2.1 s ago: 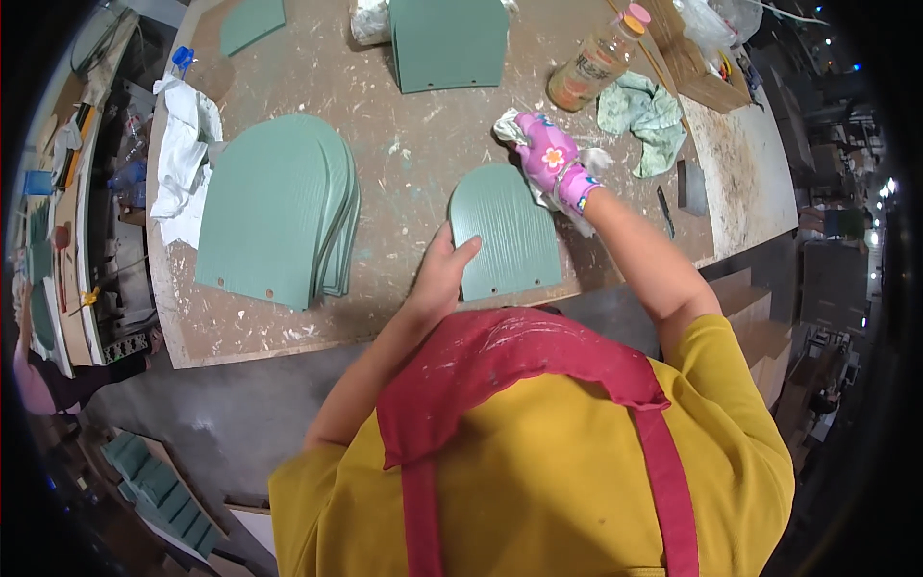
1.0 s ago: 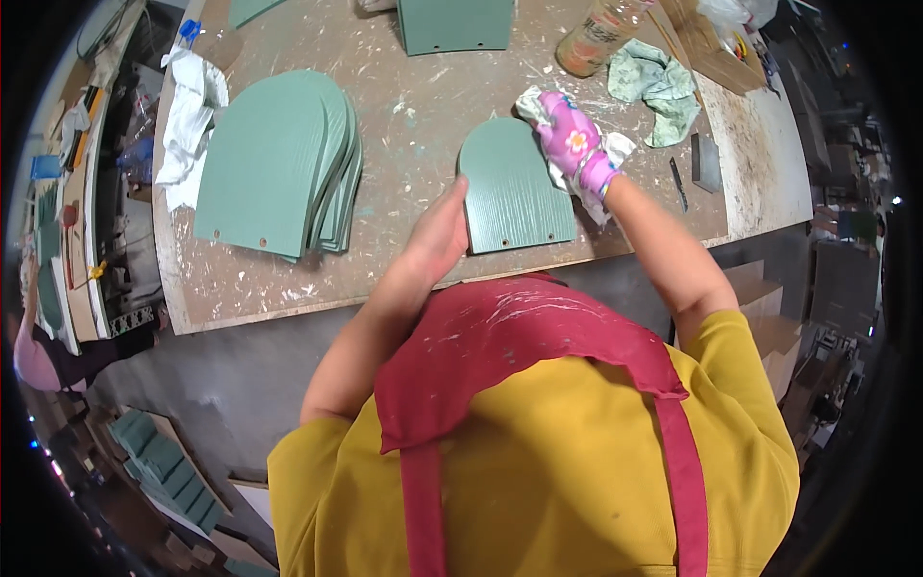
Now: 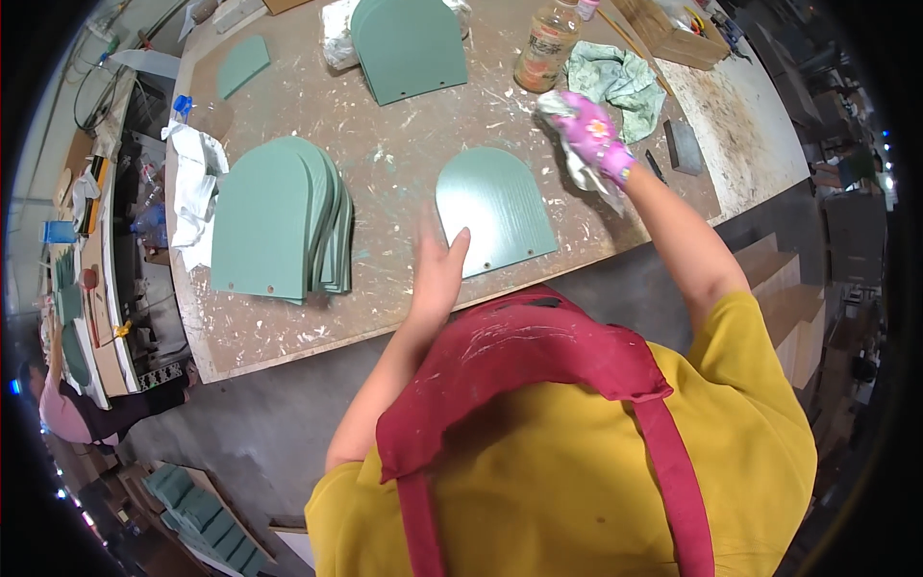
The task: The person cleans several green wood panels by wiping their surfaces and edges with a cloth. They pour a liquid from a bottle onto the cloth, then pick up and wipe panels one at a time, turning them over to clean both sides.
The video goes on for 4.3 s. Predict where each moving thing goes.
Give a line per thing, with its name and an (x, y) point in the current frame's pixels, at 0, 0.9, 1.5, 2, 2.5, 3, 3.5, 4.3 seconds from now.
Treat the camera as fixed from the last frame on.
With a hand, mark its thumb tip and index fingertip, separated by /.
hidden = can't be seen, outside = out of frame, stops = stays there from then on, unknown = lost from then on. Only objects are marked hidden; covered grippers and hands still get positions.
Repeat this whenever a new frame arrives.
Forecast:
white wiping cloth: (574, 147) (562, 203) (506, 165) (564, 176) (540, 246) (545, 245) (530, 248) (543, 263)
left hand: (461, 231)/(435, 204) (483, 209)/(475, 172) (531, 267)/(542, 235) (481, 173)/(485, 153) (491, 172)/(491, 147) (492, 170)/(492, 144) stops
right hand: (551, 117)/(555, 100) (546, 199)/(544, 178) (475, 150)/(467, 135) (538, 147)/(539, 120) (513, 277)/(500, 267) (520, 273)/(505, 263) (511, 283)/(501, 273) (538, 261)/(540, 243)

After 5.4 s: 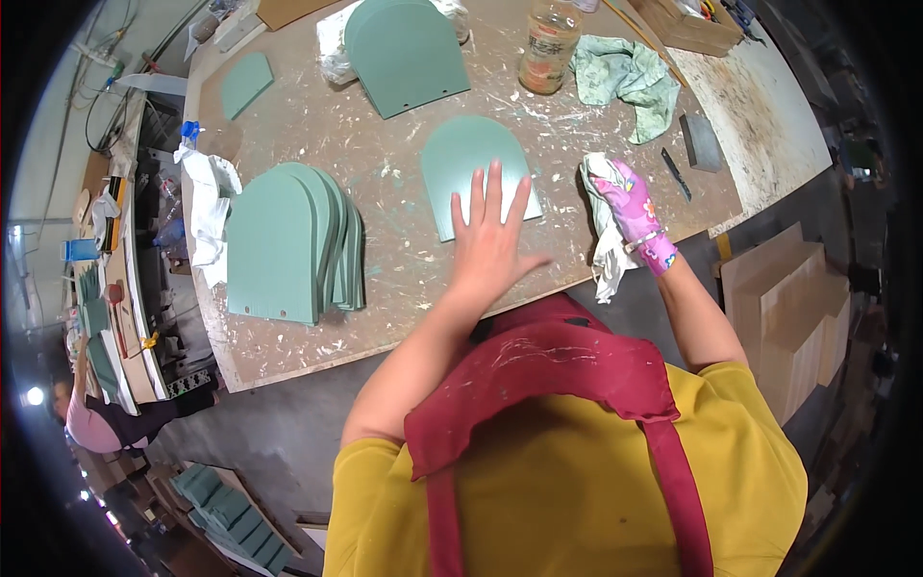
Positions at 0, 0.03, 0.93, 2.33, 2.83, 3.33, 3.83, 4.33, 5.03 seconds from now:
white wiping cloth: (604, 228) (604, 227) (598, 205) (555, 197) (566, 244) (601, 235) (577, 242) (531, 271) (522, 272)
green arched wood panel: (479, 177) (478, 176) (494, 215) (505, 226) (506, 227) (513, 212) (520, 208) (529, 200) (530, 200)
left hand: (545, 264)/(522, 187) (549, 254)/(521, 175) (445, 218)/(445, 203) (496, 188)/(499, 166) (483, 204)/(479, 181) (525, 179)/(520, 147) (523, 171)/(518, 141) stops
right hand: (597, 179)/(599, 163) (594, 180)/(597, 164) (595, 153)/(598, 135) (537, 168)/(542, 158) (553, 224)/(560, 199) (578, 246)/(571, 222) (558, 245)/(553, 225) (509, 280)/(504, 264) (509, 286)/(509, 257)

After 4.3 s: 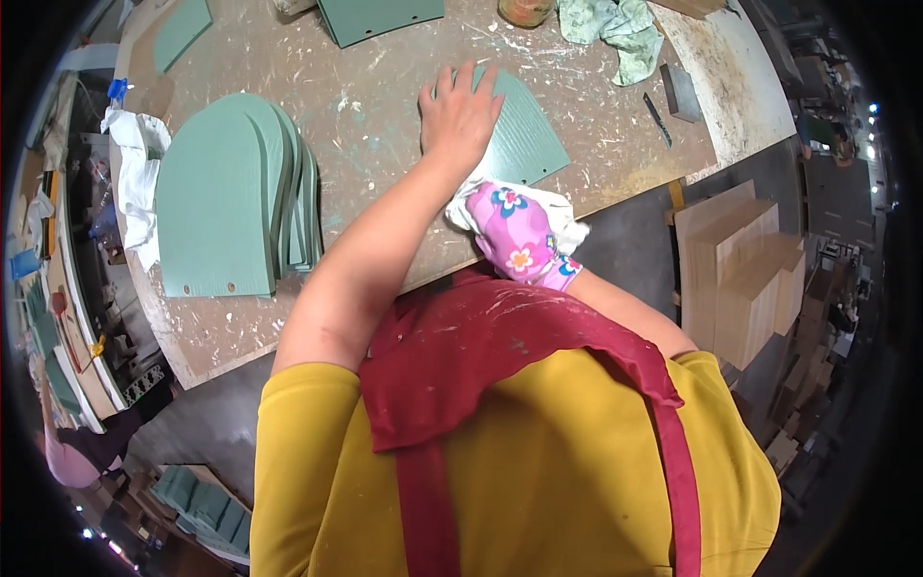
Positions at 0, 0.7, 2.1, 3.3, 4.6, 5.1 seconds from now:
white wiping cloth: (512, 212) (503, 214) (494, 224) (504, 217) (500, 135) (472, 86)
green arched wood panel: (503, 136) (505, 136) (500, 141) (506, 140) (475, 133) (477, 143)
left hand: (497, 99)/(491, 68) (500, 104)/(493, 70) (496, 102)/(486, 69) (500, 102)/(491, 70) (586, 183)/(570, 151) (591, 186)/(574, 137)
right hand: (486, 223)/(482, 205) (488, 230)/(488, 196) (478, 235)/(477, 204) (485, 224)/(485, 194) (480, 190)/(461, 183) (438, 83)/(426, 72)

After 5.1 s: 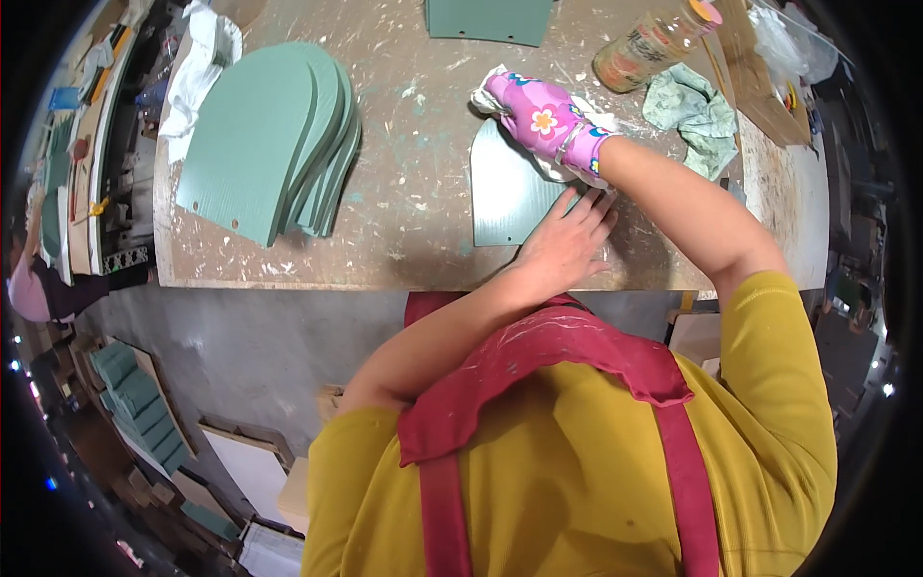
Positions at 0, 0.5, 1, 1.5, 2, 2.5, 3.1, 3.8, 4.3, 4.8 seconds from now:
white wiping cloth: (537, 127) (610, 234) (562, 138) (595, 229) (654, 121) (593, 207) (613, 125) (588, 205) (590, 210) (586, 201)
green arched wood panel: (519, 180) (528, 180) (532, 233) (536, 145) (583, 164) (414, 21) (419, 164) (494, 245) (220, 146) (251, 142)
left hand: (605, 265)/(610, 213) (497, 146)/(468, 103) (527, 195)/(518, 155) (453, 132)/(436, 77) (550, 182)/(532, 103) (264, 36)/outside (498, 113)/(537, 130) (453, 259)/(433, 210) (160, 133)/(180, 135) (217, 115)/(205, 113)
right hand: (506, 110)/(500, 95) (591, 194)/(598, 183) (515, 188)/(503, 140) (599, 199)/(597, 174) (638, 159)/(685, 77) (594, 171)/(581, 140) (630, 79)/(610, 57) (560, 167)/(542, 138) (590, 178)/(576, 161) (584, 168)/(570, 155)

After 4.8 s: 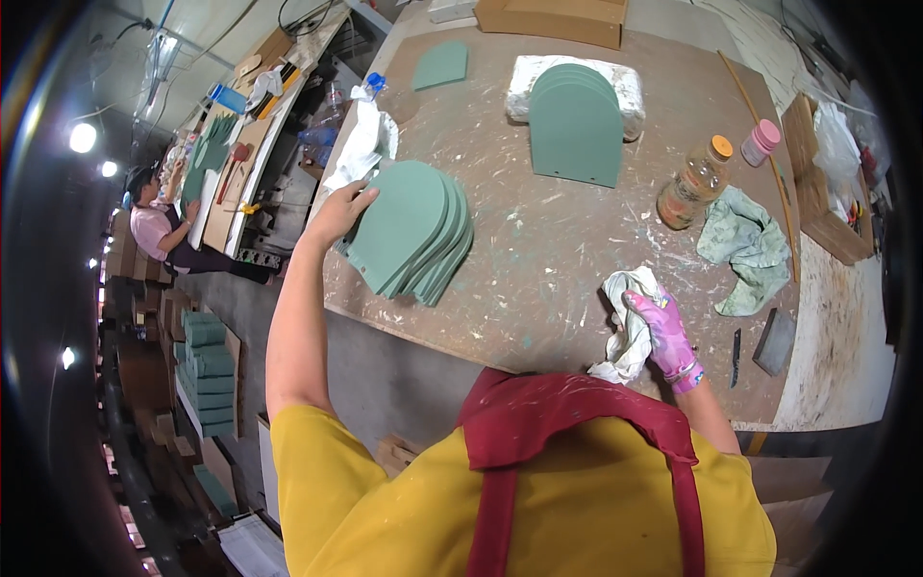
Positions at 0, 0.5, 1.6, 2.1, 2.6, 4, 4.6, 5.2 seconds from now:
white wiping cloth: (629, 323) (630, 311) (598, 287) (665, 286) (641, 326) (580, 268) (600, 255) (620, 318)
green arched wood panel: (575, 134) (575, 134) (582, 320) (595, 321) (599, 316) (587, 302) (579, 297) (587, 300)
left hand: (376, 193)/(366, 185) (554, 125)/(517, 95) (550, 312)/(564, 304) (558, 307)/(569, 301) (579, 307)/(583, 267) (626, 377)/(643, 339) (623, 368)/(643, 339) (585, 282)/(591, 254)
right hand: (630, 295)/(625, 283) (629, 285)/(626, 268) (554, 290)/(554, 280) (649, 247)/(668, 228) (609, 312)/(619, 299) (549, 282)/(541, 271) (570, 253)/(565, 238) (582, 331)/(588, 310)

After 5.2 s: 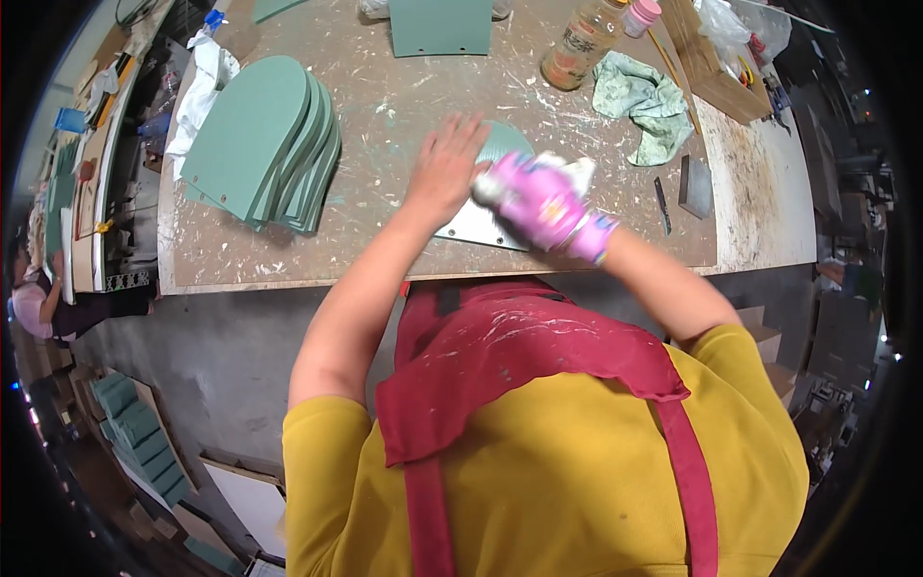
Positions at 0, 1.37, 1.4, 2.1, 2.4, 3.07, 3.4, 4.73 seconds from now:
white wiping cloth: (537, 182) (553, 152) (553, 148) (618, 172) (498, 157) (560, 182) (521, 142) (539, 131)
green arched wood panel: (485, 185) (490, 188) (491, 187) (479, 176) (487, 192) (479, 195) (491, 215) (453, 91)
left hand: (483, 158)/(483, 128) (481, 164)/(476, 120) (482, 165)/(477, 121) (442, 176)/(431, 153) (457, 200)/(439, 171) (433, 191)/(429, 176) (459, 203)/(450, 181) (414, 87)/(421, 85)
right hand: (498, 206)/(498, 183) (509, 134)/(515, 119) (505, 117)/(515, 103) (632, 118)/(627, 108) (443, 193)/(437, 167) (552, 139)/(552, 127) (467, 171)/(458, 144) (527, 159)/(520, 113)

